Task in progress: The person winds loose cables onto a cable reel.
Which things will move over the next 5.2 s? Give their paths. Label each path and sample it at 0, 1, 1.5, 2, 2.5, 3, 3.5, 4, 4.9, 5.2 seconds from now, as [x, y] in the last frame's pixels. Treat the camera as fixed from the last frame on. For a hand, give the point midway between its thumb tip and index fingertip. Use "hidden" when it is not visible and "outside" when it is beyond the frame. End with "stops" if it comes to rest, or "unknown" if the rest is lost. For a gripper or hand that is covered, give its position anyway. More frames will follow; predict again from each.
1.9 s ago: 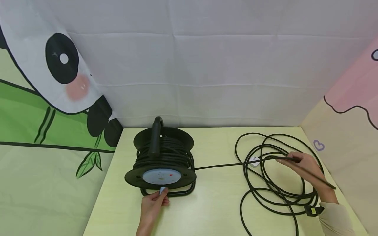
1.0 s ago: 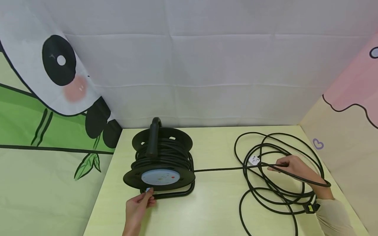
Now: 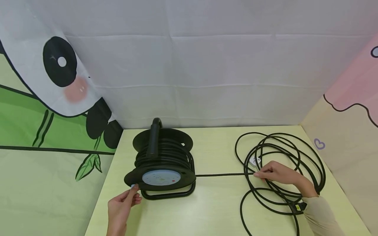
left hand: [134, 185] [131, 177] [139, 174] [148, 172] [155, 173] [163, 174] [172, 176] [182, 178] [191, 185] [188, 188]
right hand: [256, 178] [252, 173] [246, 174] [239, 177] [233, 176] [228, 169] [220, 162] [213, 162] [218, 164] [222, 163]

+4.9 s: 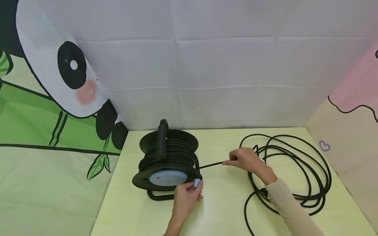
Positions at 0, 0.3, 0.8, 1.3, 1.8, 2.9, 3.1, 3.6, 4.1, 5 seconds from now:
left hand: [198, 185] [194, 188] [187, 188] [180, 188] [170, 191] [153, 185] [148, 183] [141, 178] [143, 171] [160, 170]
right hand: [223, 164] [228, 164] [232, 163] [240, 165] [242, 172] [247, 170] [248, 170] [252, 168] [250, 168] [236, 174]

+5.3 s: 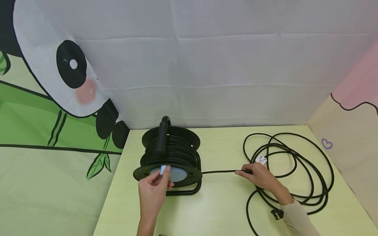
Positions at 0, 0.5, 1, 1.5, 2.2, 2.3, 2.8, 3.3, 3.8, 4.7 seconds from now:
left hand: [166, 169] [179, 172] [190, 174] [197, 177] [202, 182] [202, 183] [194, 186] [178, 188] [163, 188] [147, 183]
right hand: [234, 174] [235, 174] [232, 177] [232, 173] [238, 170] [238, 169] [243, 164] [246, 162] [247, 161] [250, 161]

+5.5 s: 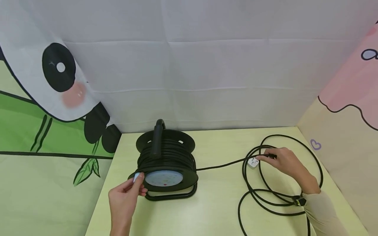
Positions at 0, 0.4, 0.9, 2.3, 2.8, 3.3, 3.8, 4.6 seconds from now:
left hand: [138, 174] [150, 172] [166, 173] [192, 184] [187, 189] [175, 192] [165, 191] [148, 189]
right hand: [256, 160] [250, 163] [240, 168] [240, 170] [240, 174] [239, 174] [241, 162] [247, 155]

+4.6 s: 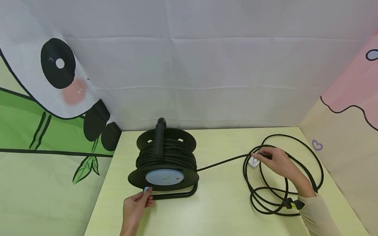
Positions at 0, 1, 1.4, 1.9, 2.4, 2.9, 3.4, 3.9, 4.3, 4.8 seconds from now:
black cable reel with blue socket face: [165, 161] [164, 161] [163, 162] [163, 162] [162, 162] [158, 166] [159, 164] [162, 164] [164, 162] [166, 160]
black power cable with white plug: [270, 167] [269, 166] [268, 167] [268, 168] [266, 168] [269, 176] [267, 174] [269, 169] [270, 165] [270, 160]
left hand: [147, 189] [134, 175] [149, 172] [163, 174] [179, 178] [187, 188] [188, 192] [181, 192] [168, 192] [154, 189]
right hand: [248, 158] [253, 159] [245, 162] [237, 165] [223, 172] [221, 175] [236, 172] [258, 161] [268, 157] [267, 154]

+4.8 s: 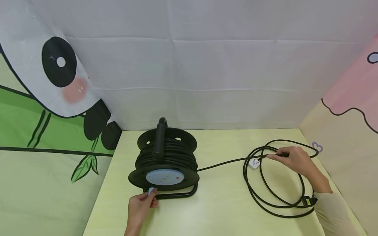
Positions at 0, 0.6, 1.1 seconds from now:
black cable reel with blue socket face: [165, 161] [162, 164] [158, 166]
black power cable with white plug: [271, 165] [268, 171] [266, 177]
left hand: [152, 191] [136, 188] [124, 184]
right hand: [268, 159] [262, 165] [261, 171]

